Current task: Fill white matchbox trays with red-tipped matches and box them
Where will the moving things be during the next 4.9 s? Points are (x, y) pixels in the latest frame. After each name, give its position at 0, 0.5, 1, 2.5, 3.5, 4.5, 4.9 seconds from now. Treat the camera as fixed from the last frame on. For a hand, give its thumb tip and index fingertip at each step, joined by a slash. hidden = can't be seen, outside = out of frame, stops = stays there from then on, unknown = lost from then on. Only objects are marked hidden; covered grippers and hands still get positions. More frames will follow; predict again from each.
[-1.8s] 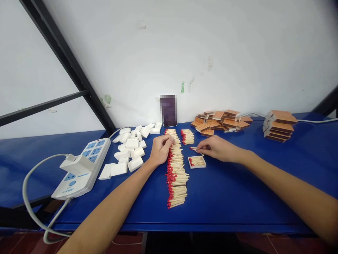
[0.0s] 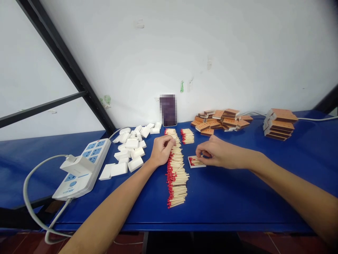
right hand: (199, 161)/(204, 164) (202, 159)/(200, 158) (201, 156)/(202, 160) (199, 164)/(198, 158) (195, 143)/(190, 141) (193, 146)/(187, 143) (193, 146)/(188, 144)

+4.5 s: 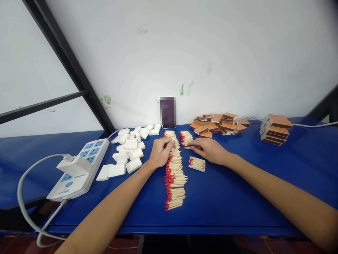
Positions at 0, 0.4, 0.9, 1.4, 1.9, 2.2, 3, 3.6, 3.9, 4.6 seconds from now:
small bunch of red-tipped matches: (189, 147) (188, 147) (188, 147) (188, 147) (189, 149) (189, 149) (196, 153) (200, 153) (201, 153) (197, 159)
right hand: (192, 148)/(186, 146) (192, 148)/(186, 146) (192, 148)/(185, 146) (192, 148)/(186, 146) (191, 149)/(186, 147) (191, 149)/(186, 147) (194, 153)/(196, 154) (198, 152)/(203, 156) (198, 153)/(205, 157) (196, 160)/(200, 164)

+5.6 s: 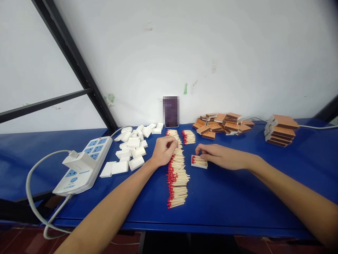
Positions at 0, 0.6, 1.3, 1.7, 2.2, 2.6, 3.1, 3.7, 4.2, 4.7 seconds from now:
white matchbox tray with matches: (200, 162) (199, 162) (203, 155) (199, 148) (196, 146) (194, 142) (193, 144) (191, 143) (190, 148) (188, 151)
orange matchbox sleeve: (209, 135) (209, 135) (209, 135) (209, 135) (209, 134) (209, 134) (211, 144) (206, 142) (197, 148) (195, 148)
left hand: (177, 141)/(177, 150) (178, 141)/(177, 150) (178, 141)/(178, 149) (178, 140)/(179, 145) (190, 152)/(196, 144) (187, 148)/(192, 143) (188, 149)/(192, 143) (187, 148)/(188, 139) (194, 161)/(192, 140) (192, 161)/(190, 138)
right hand: (200, 156)/(201, 159) (197, 156)/(201, 160) (205, 158)/(203, 156) (201, 154)/(195, 147) (198, 152)/(193, 136) (211, 139)/(207, 135) (211, 148)/(214, 145) (207, 147)/(206, 140) (198, 155)/(197, 149) (198, 155)/(192, 152)

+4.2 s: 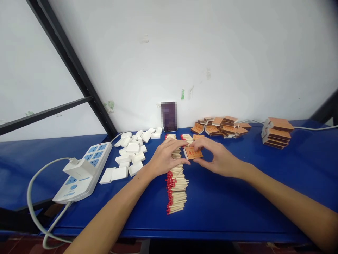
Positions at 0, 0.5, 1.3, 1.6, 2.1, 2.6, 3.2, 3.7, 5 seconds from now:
orange matchbox sleeve: (194, 152) (192, 153) (281, 121) (281, 120) (281, 121) (282, 126) stops
orange matchbox sleeve: (198, 137) (198, 137) (198, 137) (198, 137) (198, 137) (198, 138) hidden hidden (210, 145)
left hand: (192, 166)/(190, 145) (190, 165)/(187, 142) (165, 136)/(170, 140) (166, 137)/(170, 142) (170, 138)/(174, 143) (155, 138)/(159, 135) (144, 144)/(147, 138) (138, 140)/(143, 136) (182, 158)/(182, 163)
right hand: (196, 159)/(194, 153) (196, 160)/(189, 157) (281, 135)/(271, 128) (276, 134)/(271, 128) (282, 138)/(277, 126) (206, 143)/(195, 137) (201, 148)/(194, 145) (196, 155)/(188, 151) (196, 172)/(185, 162)

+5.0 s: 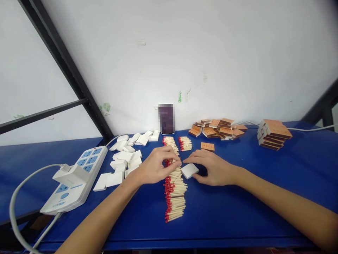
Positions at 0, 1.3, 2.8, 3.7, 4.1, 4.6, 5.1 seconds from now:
empty white matchbox tray: (190, 170) (197, 166) (193, 169) stops
left hand: (180, 162)/(181, 166) (161, 145)/(168, 154) (160, 143)/(165, 144) (161, 146)/(165, 145) (159, 145)/(164, 145) (162, 145)/(165, 146) (162, 145)/(166, 147)
right hand: (195, 175)/(184, 165) (197, 168)/(189, 165) (191, 157)/(184, 147) (191, 160)/(184, 157) (192, 154)/(186, 156) (191, 154)/(189, 155) (191, 154)/(192, 157)

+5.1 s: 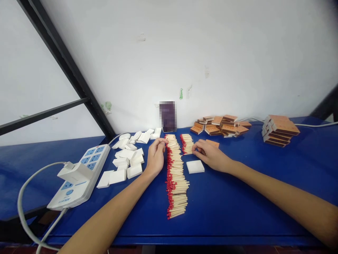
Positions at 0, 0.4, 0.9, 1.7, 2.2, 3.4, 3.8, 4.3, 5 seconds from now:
right hand: (194, 152)/(194, 155) (191, 154)/(194, 158) (193, 164)/(197, 167) (191, 153)/(192, 156) (189, 154)/(188, 157) (191, 154)/(190, 159) (191, 154)/(191, 160) (191, 152)/(191, 155) (191, 154)/(190, 156)

